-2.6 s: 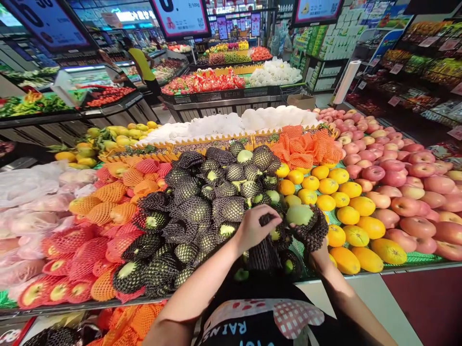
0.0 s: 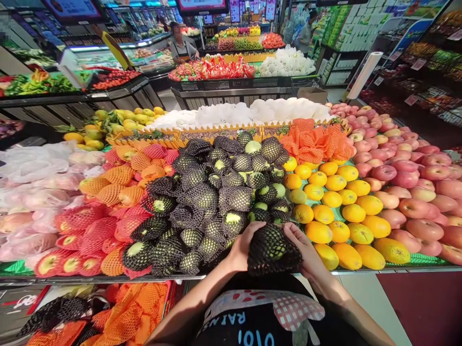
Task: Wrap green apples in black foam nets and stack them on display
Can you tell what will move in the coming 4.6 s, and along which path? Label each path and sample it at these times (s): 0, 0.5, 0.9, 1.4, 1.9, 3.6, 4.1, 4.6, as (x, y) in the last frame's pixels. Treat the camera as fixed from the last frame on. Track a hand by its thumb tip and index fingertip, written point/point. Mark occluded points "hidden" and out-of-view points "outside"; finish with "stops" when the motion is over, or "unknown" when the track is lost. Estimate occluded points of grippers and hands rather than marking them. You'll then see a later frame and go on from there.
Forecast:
green apple: (273, 248) (270, 231) (280, 233) (260, 222) (220, 170) (217, 174) stops
black foam net: (273, 251) (269, 233) (282, 237) (260, 227) (220, 170) (217, 174) stops
green apple: hidden hidden hidden hidden hidden hidden (294, 234) (275, 235)
black foam net: hidden hidden hidden hidden hidden (271, 253) (258, 247) (274, 251)
left hand: (267, 256)/(264, 225) (274, 254)/(259, 215) (261, 240)/(263, 229) (264, 236)/(254, 203) (224, 180)/(210, 162) (267, 237)/(261, 232) (248, 225)/(249, 223) (271, 230)/(267, 228)
right hand: (284, 226)/(283, 233) (284, 232)/(275, 228) (284, 243)/(279, 225) (273, 233)/(268, 216) (282, 194)/(280, 184) unknown

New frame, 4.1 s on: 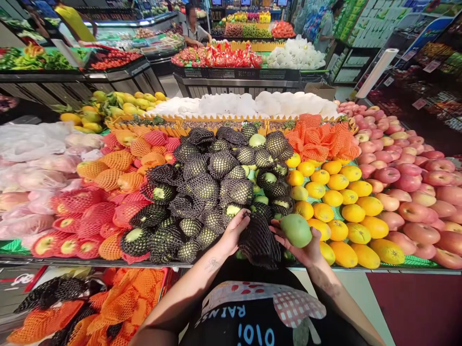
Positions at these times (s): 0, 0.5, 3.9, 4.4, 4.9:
green apple: (295, 230) (276, 230) hidden hidden (167, 249)
black foam net: (258, 240) (275, 245) hidden hidden (167, 249)
left hand: (250, 218)/(250, 217) (273, 224)/(269, 222) unknown
right hand: (307, 223)/(283, 218) (273, 230)/(273, 213) unknown

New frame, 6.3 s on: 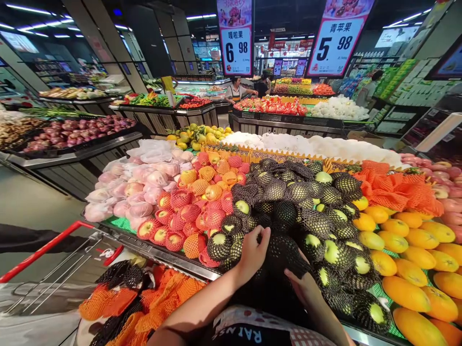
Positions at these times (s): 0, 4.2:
left hand: (272, 227)/(267, 243) (262, 258)/(263, 248)
right hand: (285, 267)/(290, 243) (315, 287)/(316, 276)

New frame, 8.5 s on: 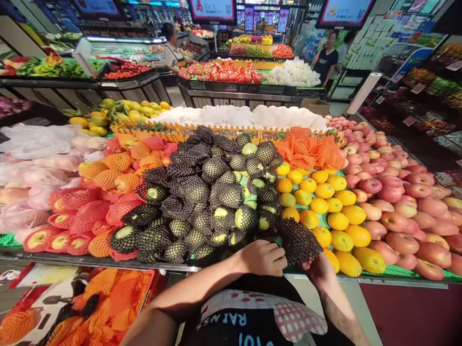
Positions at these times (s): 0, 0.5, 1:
black foam net: (299, 242) (259, 189) (187, 188)
green apple: (300, 244) (254, 191) (178, 193)
left hand: (284, 267)/(276, 264) (243, 187)/(243, 191) (179, 190)/(174, 196)
right hand: (310, 241)/(314, 255) (298, 247)/(291, 246) (292, 249)/(285, 241)

